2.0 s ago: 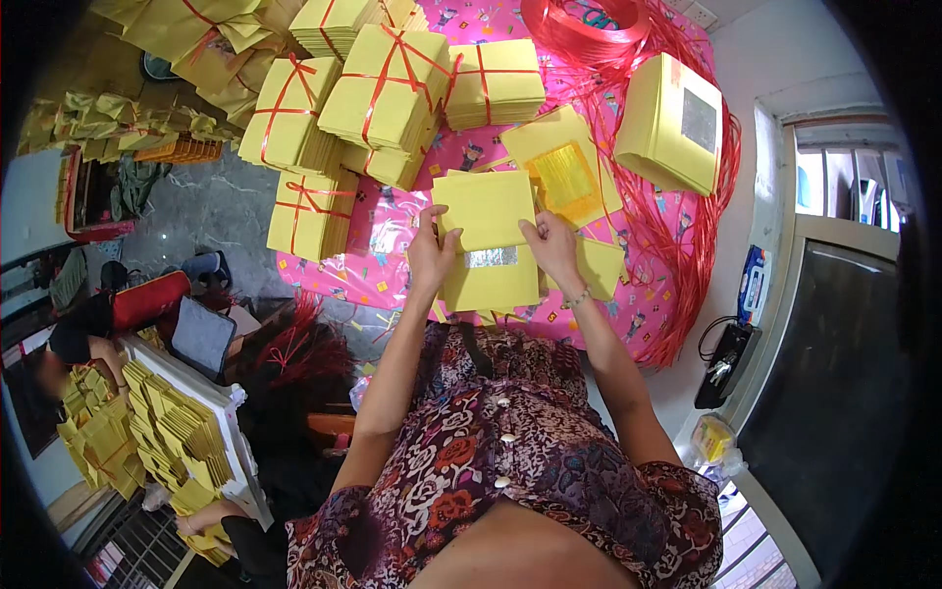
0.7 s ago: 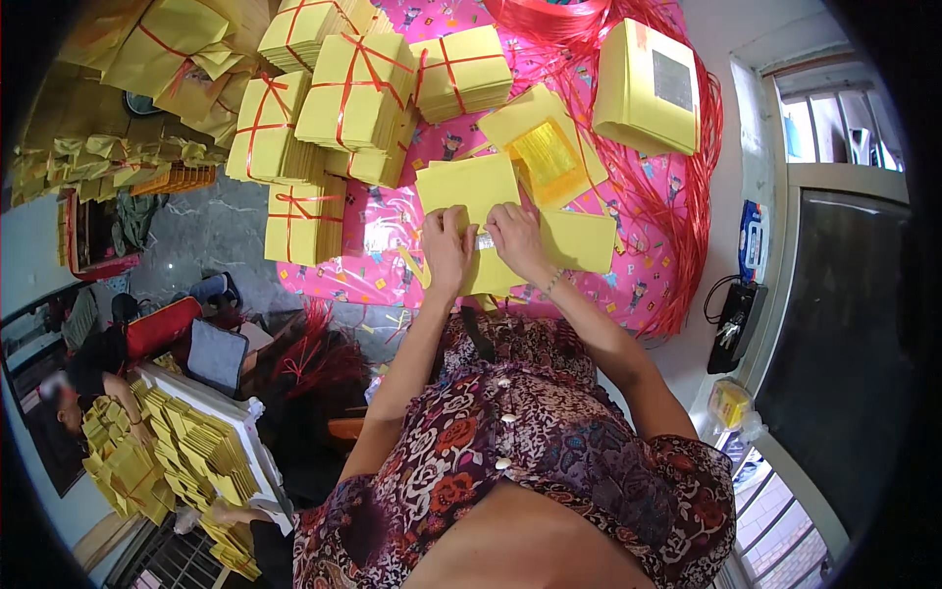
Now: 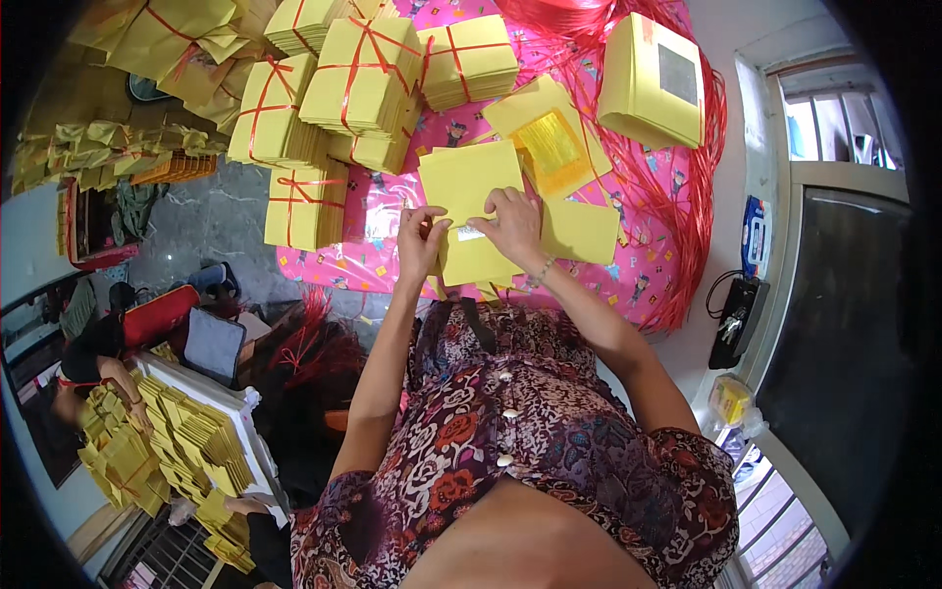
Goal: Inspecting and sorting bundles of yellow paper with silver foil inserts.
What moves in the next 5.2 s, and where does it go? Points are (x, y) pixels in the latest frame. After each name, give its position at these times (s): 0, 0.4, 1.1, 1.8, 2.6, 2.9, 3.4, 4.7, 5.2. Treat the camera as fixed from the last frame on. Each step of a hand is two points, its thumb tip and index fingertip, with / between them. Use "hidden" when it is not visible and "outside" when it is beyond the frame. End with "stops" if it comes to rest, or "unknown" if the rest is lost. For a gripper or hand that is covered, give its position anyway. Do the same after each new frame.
folded yellow paper sheaf: (471, 180) (472, 178) (520, 188) (574, 228) stops
yellow paper sheaf with silver foil: (471, 239) (471, 239) (471, 239) (471, 239) (502, 211) (489, 206) (478, 206) stops
left hand: (446, 222)/(441, 213) (444, 220)/(437, 212) (482, 216)/(460, 190) (468, 240)/(466, 226) (498, 231)/(499, 220) (500, 220)/(495, 216) (496, 220)/(496, 214) stops
right hand: (474, 221)/(493, 212) (470, 219)/(485, 196) (561, 199)/(565, 183) (605, 243)/(612, 230) (523, 238)/(532, 225) (506, 250)/(511, 236) (510, 234)/(513, 216) (517, 217)/(514, 210) (510, 225)/(511, 213)

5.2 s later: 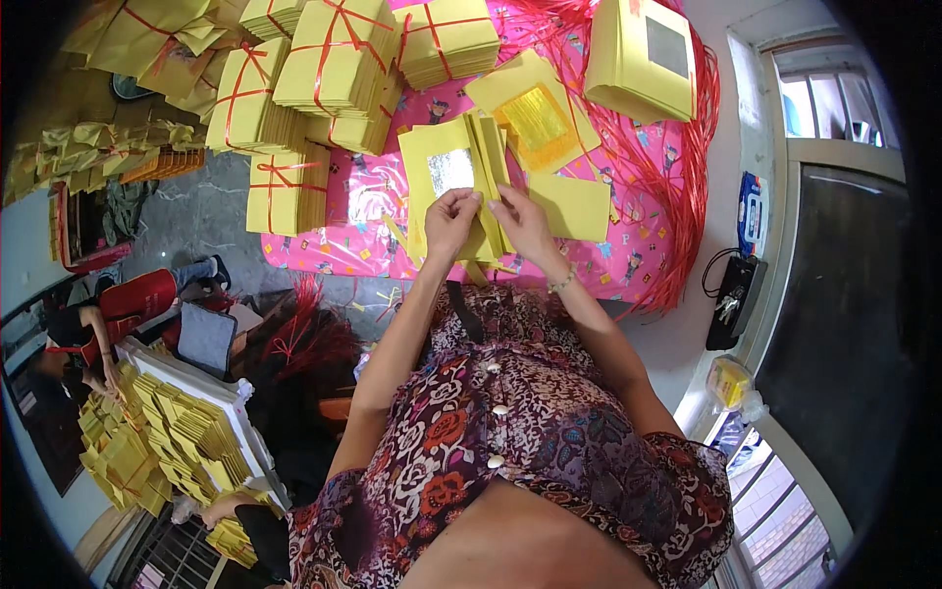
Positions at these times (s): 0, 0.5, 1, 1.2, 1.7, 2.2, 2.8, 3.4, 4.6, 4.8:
right hand: (495, 203)/(497, 191) (499, 204)/(497, 187) (497, 204)/(497, 187) (498, 201)/(498, 185) (499, 202)/(497, 187) (493, 206)/(496, 190) (493, 207)/(497, 189) (494, 206)/(496, 190) (484, 223)/(492, 187) (487, 223)/(492, 187)

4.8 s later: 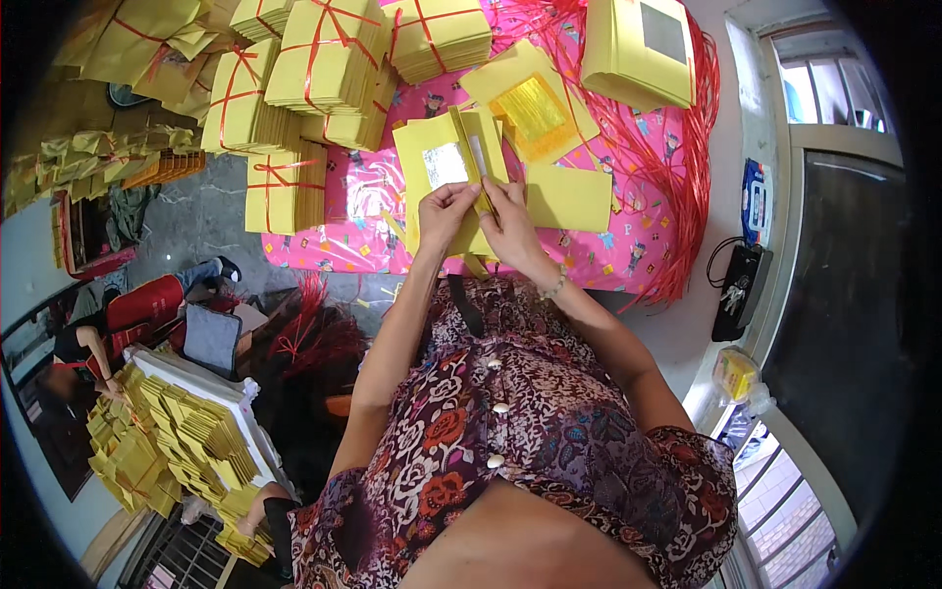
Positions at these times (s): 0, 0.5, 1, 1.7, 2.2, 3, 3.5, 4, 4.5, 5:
right hand: (486, 216)/(490, 179) (481, 216)/(487, 178) (488, 209)/(490, 181) (502, 196)/(505, 172) (497, 192)/(493, 176) (496, 191)/(495, 177) (494, 192)/(492, 178) (491, 195)/(490, 179) (487, 198)/(492, 179) (481, 205)/(490, 177)

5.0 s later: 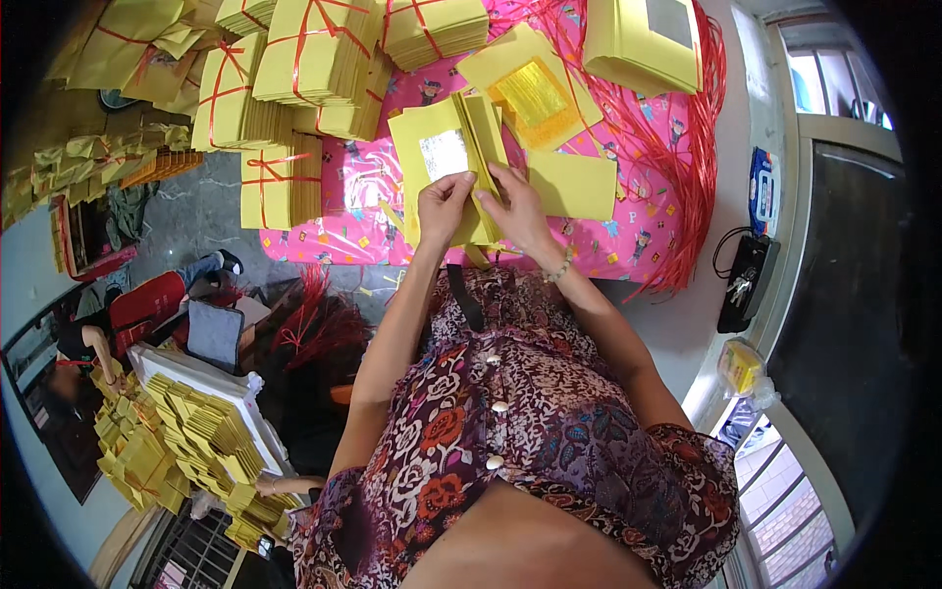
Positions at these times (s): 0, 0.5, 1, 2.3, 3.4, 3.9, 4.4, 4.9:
yellow paper sheaf with silver foil: (447, 159) (447, 160) (446, 158) (448, 159) (449, 160) (449, 159) (451, 156) (464, 172)
left hand: (469, 175)/(475, 176) (469, 174)/(474, 176) (468, 174)/(474, 177) (471, 175)/(475, 176) (474, 178)/(475, 180) (474, 177)/(475, 179) (468, 170)/(479, 174) (412, 220)/(417, 190)
right hand: (480, 194)/(489, 165) (484, 194)/(490, 167) (478, 200)/(492, 165) (485, 197)/(489, 167) (486, 197)/(492, 164) (484, 197)/(492, 164) (487, 180)/(493, 165) (513, 180)/(501, 175)

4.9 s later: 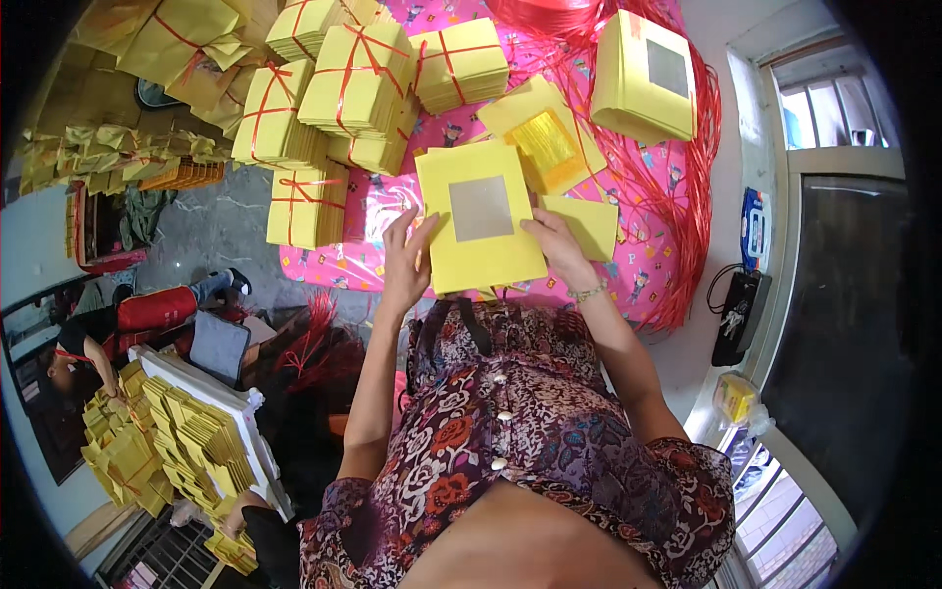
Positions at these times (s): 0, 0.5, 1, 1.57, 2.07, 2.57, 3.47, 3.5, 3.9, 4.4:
yellow paper sheaf with silver foil: (480, 211) (474, 207) (471, 198) (470, 191) (470, 189) stops
left hand: (430, 252)/(437, 224) (443, 239)/(445, 230) (445, 221)/(437, 221) (445, 219)/(433, 216) (446, 216)/(430, 215) (446, 217)/(425, 215) (471, 222)/(459, 210) (471, 223)/(458, 211) (476, 221)/(465, 219) (456, 234)/(448, 223)
right hand: (523, 220)/(513, 216) (532, 232)/(522, 211) (509, 207)/(529, 214) (507, 202)/(529, 215) (506, 201)/(523, 214) (507, 199)/(521, 213) (507, 195)/(521, 200) (509, 193)/(522, 195) (487, 225)/(494, 223) (478, 230)/(492, 224)

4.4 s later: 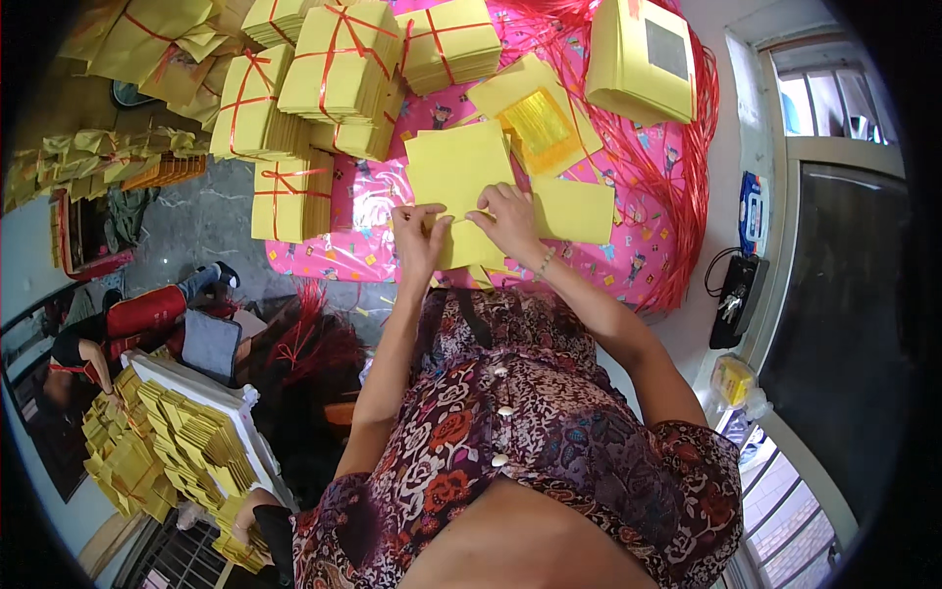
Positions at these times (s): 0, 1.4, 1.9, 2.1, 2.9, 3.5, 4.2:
yellow paper sheaf with silver foil: (459, 168) (504, 185) (569, 211) stops
yellow paper sheaf with silver foil: (467, 240) (467, 240) (467, 240) (467, 240) (493, 204) (487, 189) (479, 187)
left hand: (448, 220)/(440, 210) (473, 212)/(451, 187) (474, 228)/(467, 210) (476, 231)/(470, 213) (492, 225)/(493, 212) (496, 210)/(490, 202) (486, 209)/(488, 207)
right hand: (472, 215)/(486, 209) (550, 182)/(550, 172) (603, 216)/(606, 208) (602, 215)/(610, 209) (519, 223)/(529, 207) (505, 236)/(508, 219) (509, 235)/(520, 214)

